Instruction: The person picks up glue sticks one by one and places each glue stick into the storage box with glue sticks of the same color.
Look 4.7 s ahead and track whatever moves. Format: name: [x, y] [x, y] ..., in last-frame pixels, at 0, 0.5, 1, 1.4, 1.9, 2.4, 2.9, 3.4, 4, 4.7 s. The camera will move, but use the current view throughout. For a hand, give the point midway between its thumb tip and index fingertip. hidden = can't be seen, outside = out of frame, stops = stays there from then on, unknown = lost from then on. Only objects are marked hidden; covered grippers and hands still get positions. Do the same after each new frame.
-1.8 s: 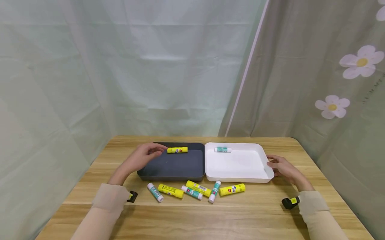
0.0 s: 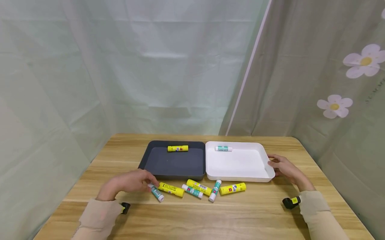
white and green glue stick: [156, 193] [159, 198] [160, 199] [161, 197] [164, 193] [167, 189] [172, 179] [177, 172] [184, 166] [199, 154]
left hand: [148, 191] [148, 198] [149, 201] [150, 199] [155, 194] [159, 190] [163, 180] [168, 174] [176, 168] [192, 154]

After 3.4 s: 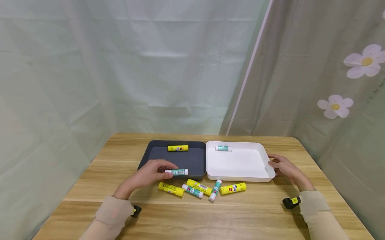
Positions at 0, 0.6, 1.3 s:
white and green glue stick: [177, 172] [184, 166] [200, 154]
left hand: [169, 173] [176, 168] [193, 154]

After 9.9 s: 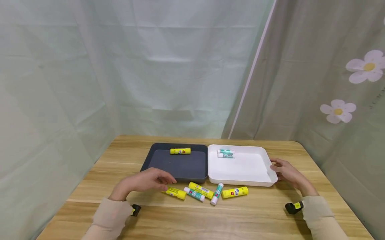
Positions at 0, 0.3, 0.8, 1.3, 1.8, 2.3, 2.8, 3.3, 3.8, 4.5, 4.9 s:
yellow glue stick: [174, 193] [174, 193] [174, 193] [174, 194] [174, 197] [174, 197] [175, 194] [174, 193] [176, 186] [178, 179] [177, 173]
left hand: [165, 187] [165, 190] [165, 195] [166, 197] [166, 199] [163, 199] [165, 195] [165, 193] [167, 186] [169, 179] [168, 174]

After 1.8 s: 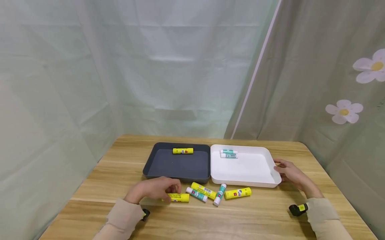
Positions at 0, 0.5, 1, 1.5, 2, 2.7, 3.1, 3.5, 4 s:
yellow glue stick: [177, 197] [176, 197] [177, 194] [177, 194] [179, 186] [181, 179] [180, 173] [179, 167] [175, 159]
left hand: [168, 199] [165, 199] [168, 196] [168, 193] [170, 186] [171, 180] [170, 174] [169, 169] [165, 159]

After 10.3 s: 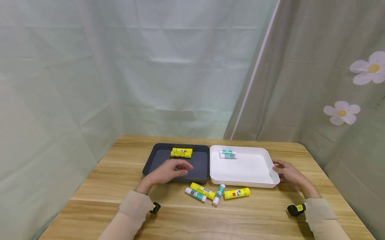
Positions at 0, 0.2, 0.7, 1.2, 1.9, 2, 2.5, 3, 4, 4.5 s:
white and green glue stick: [196, 195] [196, 195] [196, 195] [196, 195] [197, 196] [196, 197] [195, 199] [194, 201] [200, 185] [202, 180]
left hand: [183, 171] [183, 174] [185, 176] [187, 188] [188, 196] [188, 196] [187, 200] [187, 203] [193, 184] [196, 180]

